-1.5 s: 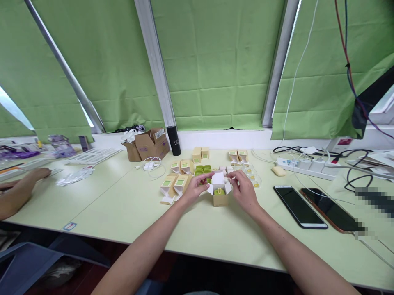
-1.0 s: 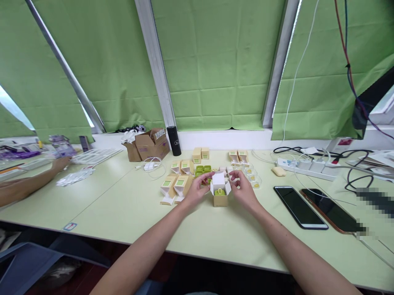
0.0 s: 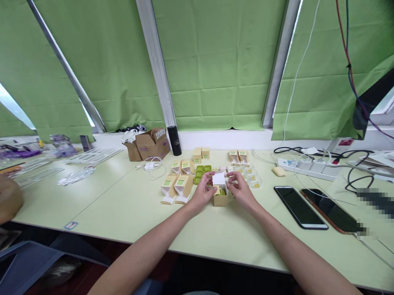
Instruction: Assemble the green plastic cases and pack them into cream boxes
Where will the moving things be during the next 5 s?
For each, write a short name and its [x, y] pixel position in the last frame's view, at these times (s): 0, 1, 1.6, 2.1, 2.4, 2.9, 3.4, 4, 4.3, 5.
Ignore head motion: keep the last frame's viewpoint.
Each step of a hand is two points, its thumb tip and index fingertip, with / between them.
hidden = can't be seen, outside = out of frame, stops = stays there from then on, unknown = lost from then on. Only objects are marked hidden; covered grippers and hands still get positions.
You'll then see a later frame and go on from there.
left hand: [220, 187]/[215, 175] [220, 187]/[212, 175] [219, 187]/[216, 183] [219, 188]/[215, 186] [215, 186]/[215, 185] [218, 186]/[217, 184] [218, 188]/[217, 185] [218, 191]/[218, 185] [218, 192]/[218, 185] [214, 185]/[215, 180]
right hand: [226, 184]/[227, 177] [222, 187]/[225, 178] [223, 187]/[225, 179] [225, 188]/[226, 187] [225, 190]/[227, 190] [226, 193]/[227, 193] [226, 195]/[227, 195] [226, 195]/[227, 197] [227, 198]/[228, 197] [227, 197]/[223, 187]

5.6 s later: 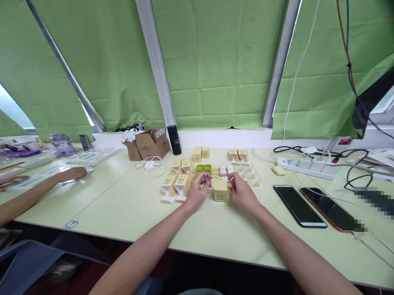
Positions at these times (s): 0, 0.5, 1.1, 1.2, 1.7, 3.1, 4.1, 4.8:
small cream box: [220, 191] [221, 191] [220, 184] [218, 177] [209, 155] hidden hidden [205, 158]
left hand: [211, 182]/[211, 180] [223, 195]/[225, 178] [218, 186]/[226, 174] [216, 178]/[224, 166] [207, 154]/[211, 148] [213, 164]/[210, 160] [212, 161]/[209, 158] [203, 173]/[206, 176]
right hand: [234, 190]/[228, 182] [236, 197]/[230, 192] [235, 197]/[230, 191] [235, 197]/[229, 190] [235, 197]/[229, 189] stops

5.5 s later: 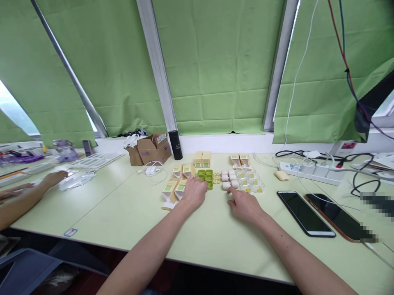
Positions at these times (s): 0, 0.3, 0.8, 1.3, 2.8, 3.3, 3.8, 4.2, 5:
green plastic case: [210, 186] [210, 186] [213, 188] [219, 190] [226, 185] stops
left hand: [205, 188]/[204, 191] [205, 188]/[205, 192] [208, 191]/[208, 194] [215, 195]/[216, 197] [222, 190]/[222, 180] [222, 189]/[222, 179] [221, 187]/[221, 182] [219, 185]/[220, 188] [214, 182]/[216, 188]
right hand: [232, 202]/[229, 195] [232, 202]/[229, 195] [231, 202]/[229, 195] [231, 198]/[228, 189] [229, 191]/[226, 178] [229, 191]/[228, 176] [229, 191]/[227, 178] [229, 192]/[227, 178] [226, 192]/[224, 179]

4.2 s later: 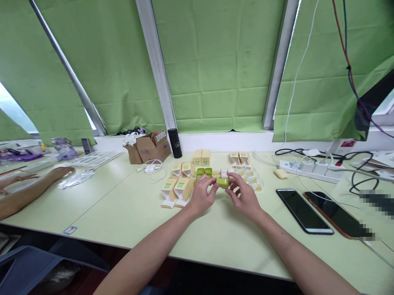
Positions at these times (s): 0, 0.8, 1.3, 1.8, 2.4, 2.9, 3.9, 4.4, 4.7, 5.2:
green plastic case: [222, 182] [222, 182] [224, 184] [224, 187] [208, 174] [210, 174] [212, 175] [219, 172] [217, 176] [221, 180]
left hand: [218, 183]/[219, 186] [214, 180]/[215, 186] [216, 186]/[220, 176] [217, 191]/[228, 182] [211, 180]/[205, 170] [213, 181]/[206, 170] [215, 182]/[210, 171] [220, 179]/[216, 168] [219, 183]/[215, 171] [221, 187]/[218, 173]
right hand: [228, 190]/[226, 176] [226, 190]/[223, 177] [226, 187]/[224, 179] [224, 187]/[222, 180] [225, 195]/[219, 190] [219, 187]/[217, 186] [234, 174]/[234, 177] [233, 176]/[234, 175] [229, 179]/[232, 176] [229, 182]/[227, 179]

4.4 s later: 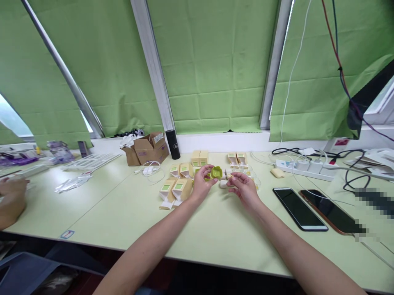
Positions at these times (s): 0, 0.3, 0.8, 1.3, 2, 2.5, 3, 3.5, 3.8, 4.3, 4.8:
green plastic case: [216, 173] [215, 176] [218, 181] [220, 183] [221, 185] [221, 186] [221, 184] [220, 182] [223, 179] [222, 183] [221, 183]
small yellow plastic insert: [229, 178] [229, 177] [226, 181] [224, 183] hidden hidden hidden hidden hidden hidden hidden
left hand: [218, 180]/[213, 168] [216, 183]/[213, 172] [219, 187]/[215, 174] [221, 191]/[221, 177] [222, 192]/[222, 179] [223, 193]/[223, 180] [221, 190]/[221, 177] [221, 188]/[219, 174] [217, 182]/[216, 175] [219, 181]/[218, 183] [222, 183]/[218, 185]
right hand: [230, 176]/[231, 176] [226, 180]/[229, 176] [227, 182]/[224, 180] [226, 184]/[222, 184] [227, 186]/[221, 186] [226, 186]/[221, 188] [226, 187]/[221, 182] [225, 188]/[221, 176] [228, 184]/[226, 172] [227, 187]/[222, 177] [228, 188]/[222, 178]

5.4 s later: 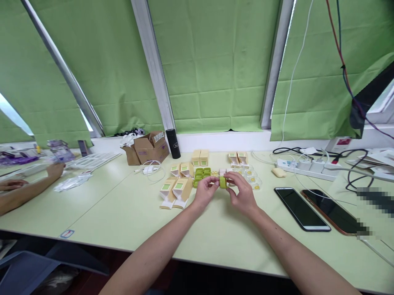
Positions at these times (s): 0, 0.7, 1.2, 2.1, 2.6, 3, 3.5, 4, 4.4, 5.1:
left hand: [222, 182]/[219, 182] [222, 182]/[219, 183] [221, 182]/[218, 183] [221, 182]/[217, 182] [220, 181]/[217, 182] [215, 178]/[213, 176] [220, 186]/[221, 174] stops

